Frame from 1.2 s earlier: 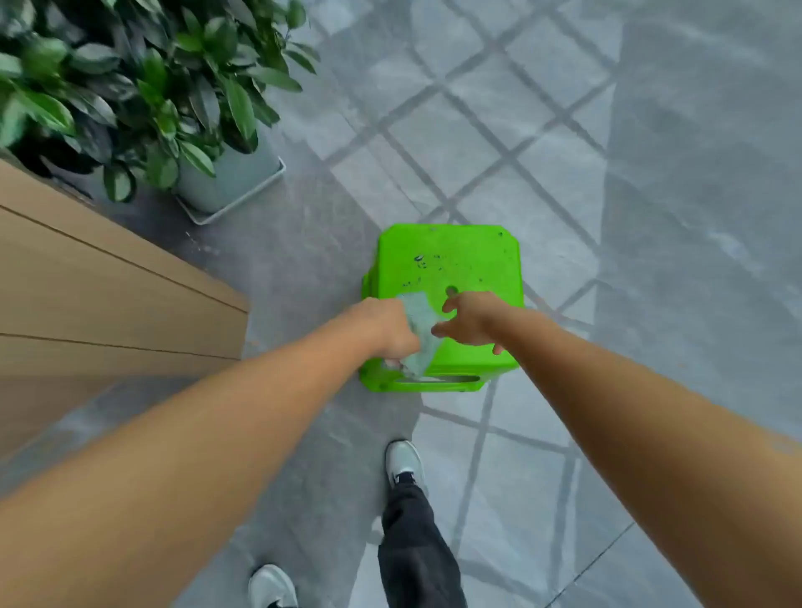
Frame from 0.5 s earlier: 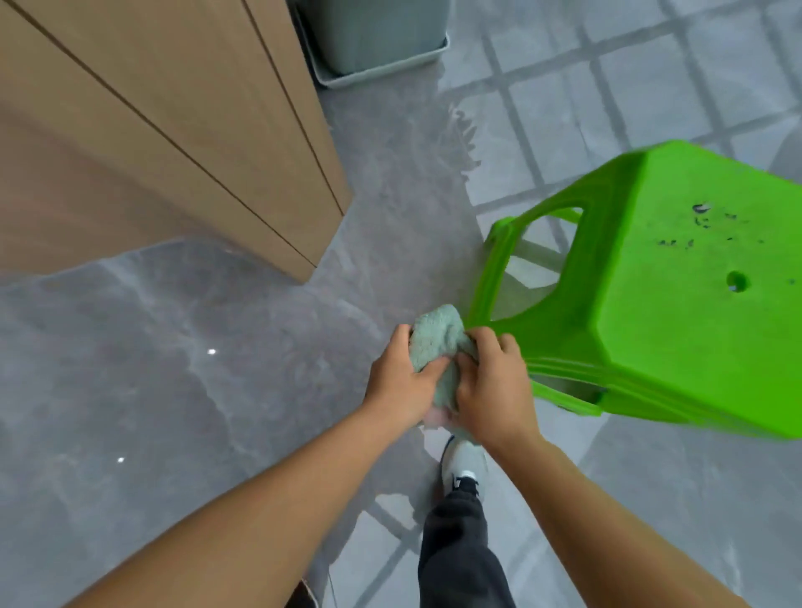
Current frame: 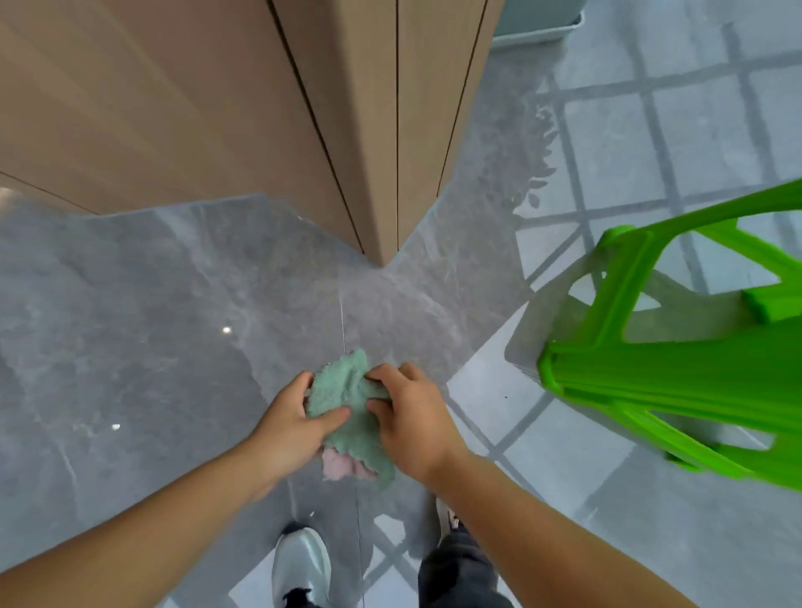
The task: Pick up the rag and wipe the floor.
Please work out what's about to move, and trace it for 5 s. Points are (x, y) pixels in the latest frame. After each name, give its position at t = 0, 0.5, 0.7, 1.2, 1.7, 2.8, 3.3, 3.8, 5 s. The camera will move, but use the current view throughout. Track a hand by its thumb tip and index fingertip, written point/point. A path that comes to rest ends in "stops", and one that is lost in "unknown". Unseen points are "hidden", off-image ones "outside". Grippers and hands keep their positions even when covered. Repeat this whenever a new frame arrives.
light green cleaning rag: (350, 414) (433, 252) (428, 252) (457, 208) (414, 267) (424, 253) (347, 253) (197, 219) (295, 257)
left hand: (348, 407)/(340, 389) (409, 270)/(407, 267) (378, 300)/(341, 278) (387, 314)/(325, 282) (387, 317)/(326, 283) (272, 304)/(230, 307) (251, 316)/(213, 317) stops
right hand: (377, 396)/(366, 378) (448, 238)/(451, 214) (430, 237)/(435, 206) (426, 225)/(457, 195) (424, 288)/(410, 254) (400, 282)/(429, 249) (289, 253)/(331, 253) (165, 266)/(188, 221) (287, 305)/(284, 265)

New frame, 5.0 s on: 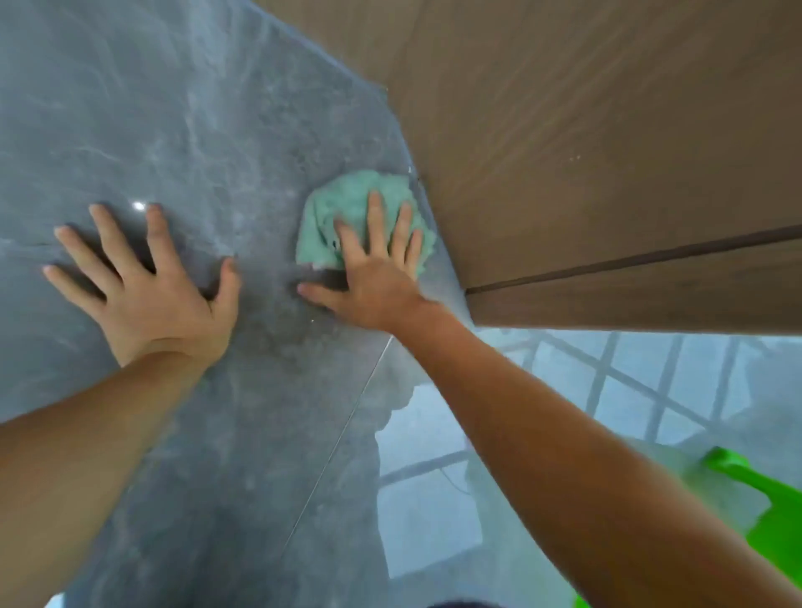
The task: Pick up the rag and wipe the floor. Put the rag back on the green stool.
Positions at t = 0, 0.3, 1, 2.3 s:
light green cleaning rag: (363, 223) (338, 159) (522, 371) hidden
left hand: (228, 262)/(152, 211) (225, 261)/(148, 215) (302, 341)/(248, 300) unknown
right hand: (300, 288)/(334, 220) (283, 208)/(306, 164) (484, 406)/(507, 363) unknown

